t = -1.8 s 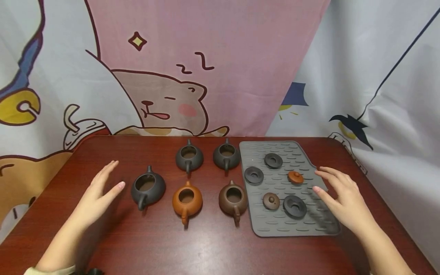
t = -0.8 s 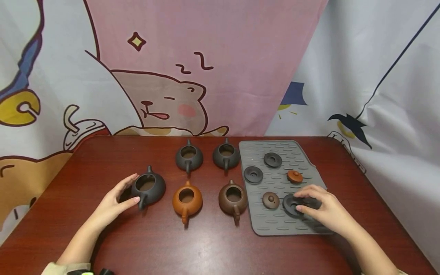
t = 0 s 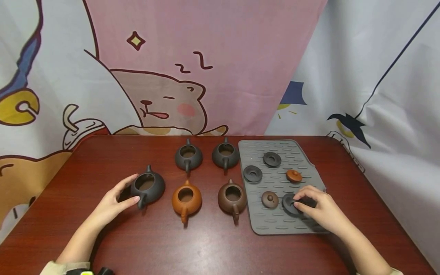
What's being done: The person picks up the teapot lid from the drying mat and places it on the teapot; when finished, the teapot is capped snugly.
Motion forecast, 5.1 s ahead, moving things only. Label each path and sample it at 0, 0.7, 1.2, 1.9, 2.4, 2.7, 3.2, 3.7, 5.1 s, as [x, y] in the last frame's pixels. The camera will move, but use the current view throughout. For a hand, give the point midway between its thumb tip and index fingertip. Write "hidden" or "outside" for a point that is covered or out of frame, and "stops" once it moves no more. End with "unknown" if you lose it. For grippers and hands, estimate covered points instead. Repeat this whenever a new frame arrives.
large dark gray teapot lid: [292, 204] [288, 197] [276, 188] [245, 184] [222, 186] [208, 188] [189, 189] [170, 188] [144, 179]
right hand: [299, 203] [294, 196] [282, 187] [251, 185] [226, 186] [212, 188] [193, 188] [174, 186] [146, 175]

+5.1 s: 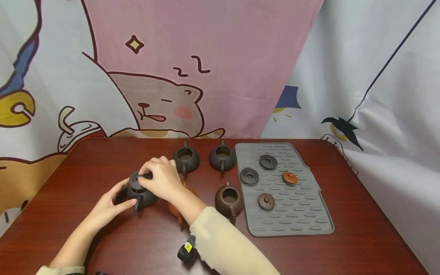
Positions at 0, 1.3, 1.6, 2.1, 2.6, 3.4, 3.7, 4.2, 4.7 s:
right hand: [143, 177] [144, 178] [148, 175] [160, 175] [191, 177] [251, 178] [270, 178] [290, 174] [295, 174]

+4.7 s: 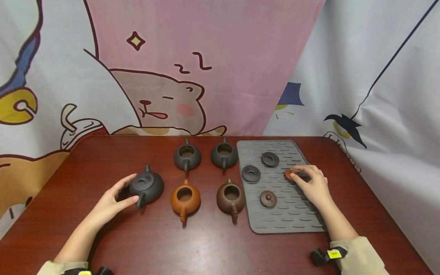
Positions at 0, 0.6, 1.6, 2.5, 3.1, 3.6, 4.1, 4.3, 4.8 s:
orange teapot lid: [291, 175] [292, 175] [287, 171] [262, 176] [234, 180] [212, 183] [196, 186] [192, 186] [186, 190]
left hand: [141, 186] [140, 185] [161, 189] [182, 201] stops
right hand: [298, 171] [298, 173] [293, 170] [268, 176] [238, 181] [214, 184] [198, 186] [194, 185] [187, 189]

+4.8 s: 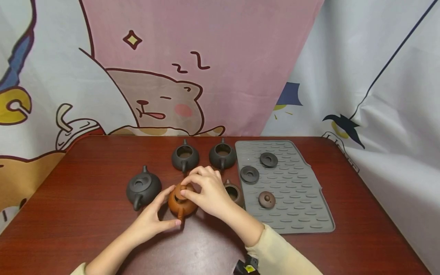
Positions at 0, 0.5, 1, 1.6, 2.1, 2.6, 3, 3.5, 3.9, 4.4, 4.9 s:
right hand: [185, 190] [183, 192] [184, 194] [184, 192] [198, 186] [231, 188] [261, 188] [277, 193] [276, 196] [273, 199] [272, 198]

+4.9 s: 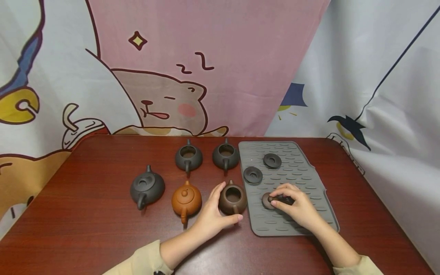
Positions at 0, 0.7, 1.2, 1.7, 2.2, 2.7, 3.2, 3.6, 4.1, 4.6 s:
brown teapot lid: [269, 200] [265, 196] [253, 191] [241, 190] [235, 193] stops
right hand: [276, 200] [271, 195] [258, 191] [246, 190] [238, 192] [238, 193] [238, 193] [238, 193] [253, 179] [271, 165]

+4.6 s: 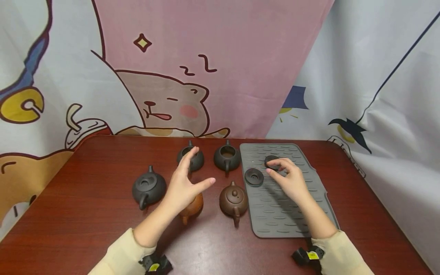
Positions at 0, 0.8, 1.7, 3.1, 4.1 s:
small dark gray teapot lid: [254, 177] [254, 177] [254, 176] [246, 163] [212, 148]
left hand: [211, 163] [190, 157] stops
right hand: [272, 167] [266, 173] [262, 175] [253, 162] [218, 146]

